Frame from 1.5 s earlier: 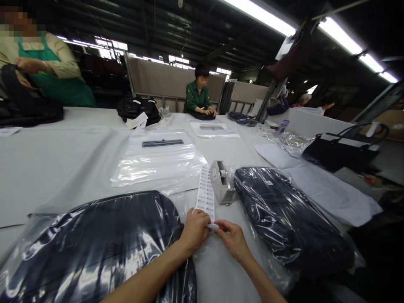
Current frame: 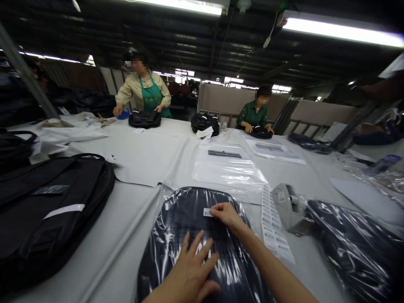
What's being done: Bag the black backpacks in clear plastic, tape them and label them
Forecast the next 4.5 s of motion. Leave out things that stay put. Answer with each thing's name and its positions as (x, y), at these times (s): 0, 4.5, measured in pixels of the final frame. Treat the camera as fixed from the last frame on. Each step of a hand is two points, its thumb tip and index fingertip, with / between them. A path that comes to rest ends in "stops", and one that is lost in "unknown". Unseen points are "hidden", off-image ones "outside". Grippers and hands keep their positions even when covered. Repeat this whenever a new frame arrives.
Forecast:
left hand: (216, 289)/(220, 256) outside

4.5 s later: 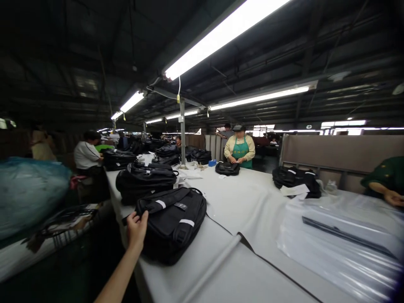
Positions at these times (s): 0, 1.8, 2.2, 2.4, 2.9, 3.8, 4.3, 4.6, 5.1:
black backpack with reflective strap bands: (172, 215) outside outside outside outside outside outside outside outside
bunch of paper hang tags: hidden (320, 265) hidden hidden hidden hidden hidden hidden (281, 258)
left hand: (148, 212)/(140, 212) outside outside outside outside outside outside outside outside

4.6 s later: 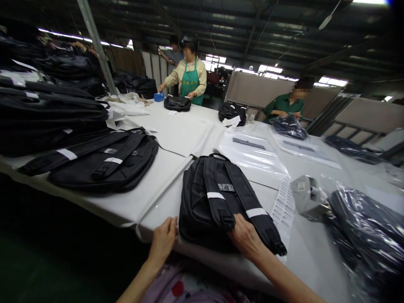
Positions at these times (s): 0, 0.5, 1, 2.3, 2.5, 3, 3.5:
left hand: (179, 220)/(177, 226) (195, 219)/(196, 225) (185, 222)/(188, 209) (193, 226)/(205, 222) (193, 225)/(205, 222) (191, 224)/(204, 221) (189, 225)/(205, 221)
right hand: (232, 224)/(228, 230) (239, 233)/(231, 221) (240, 236)/(229, 228) (269, 229)/(270, 214) (277, 218)/(275, 215) (255, 236)/(252, 219) (243, 255)/(230, 225)

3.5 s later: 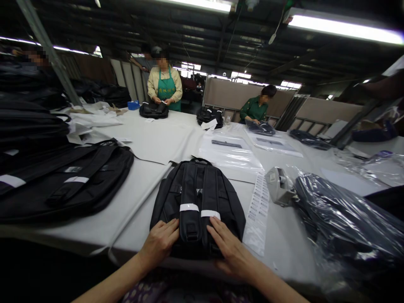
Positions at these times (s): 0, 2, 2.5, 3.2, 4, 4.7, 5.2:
black backpack with reflective strap bands: (198, 206) (204, 155) stops
bunch of paper hang tags: hidden (205, 158) (208, 152) (210, 157) (214, 166) (209, 167) (207, 156)
left hand: (168, 237)/(185, 229) (191, 162)/(193, 162) (201, 151)/(200, 153) (195, 137)/(196, 143) (203, 163)/(206, 164) (211, 175)/(210, 162) (199, 155)/(201, 159)
right hand: (224, 255)/(209, 228) (214, 162)/(213, 167) (211, 156)/(212, 157) (215, 155)/(214, 152) (216, 163)/(215, 165) (212, 163)/(209, 164) (218, 157)/(216, 159)

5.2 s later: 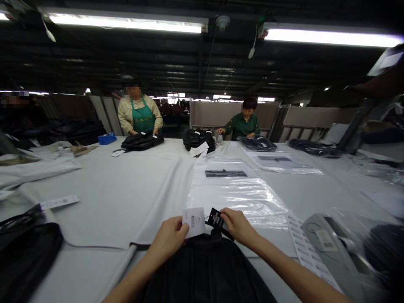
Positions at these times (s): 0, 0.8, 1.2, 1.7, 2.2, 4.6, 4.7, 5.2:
black backpack with reflective strap bands: (202, 274) (202, 274) (202, 274) (202, 274) (202, 274) (185, 270) (195, 285) (196, 289)
bunch of paper hang tags: (202, 221) (199, 256) (206, 252) (214, 274) (200, 301) (209, 267) (208, 279) (202, 281)
left hand: (188, 226)/(191, 231) (201, 258)/(200, 251) (202, 248)/(203, 249) outside/(196, 299) (196, 267)/(191, 286) (188, 237)/(183, 246) (187, 233)/(182, 245) (180, 229)/(180, 239)
right hand: (222, 217)/(219, 221) (210, 272)/(202, 258) (207, 244)/(203, 251) (218, 264)/(216, 270) (196, 283)/(199, 295) (225, 239)/(227, 250) (228, 237)/(228, 243) (207, 278)/(201, 274)

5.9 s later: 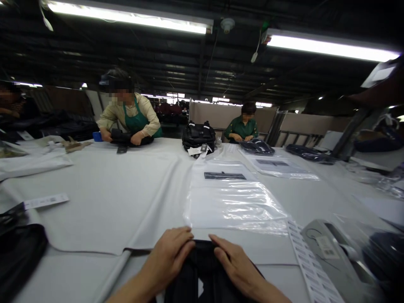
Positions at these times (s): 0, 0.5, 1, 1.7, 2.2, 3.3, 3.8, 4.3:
black backpack with reflective strap bands: (205, 278) (204, 258) stops
bunch of paper hang tags: (200, 288) (179, 282) stops
clear plastic bag: (232, 195) (233, 196) (232, 196) (226, 197) hidden (215, 196) (212, 192) (220, 186)
left hand: (192, 246)/(197, 237) (214, 215)/(207, 205) (217, 208)/(209, 202) (192, 194)/(194, 195) unknown
right hand: (218, 245)/(211, 234) (229, 203)/(230, 209) (223, 198)/(224, 206) (251, 201)/(248, 204) unknown

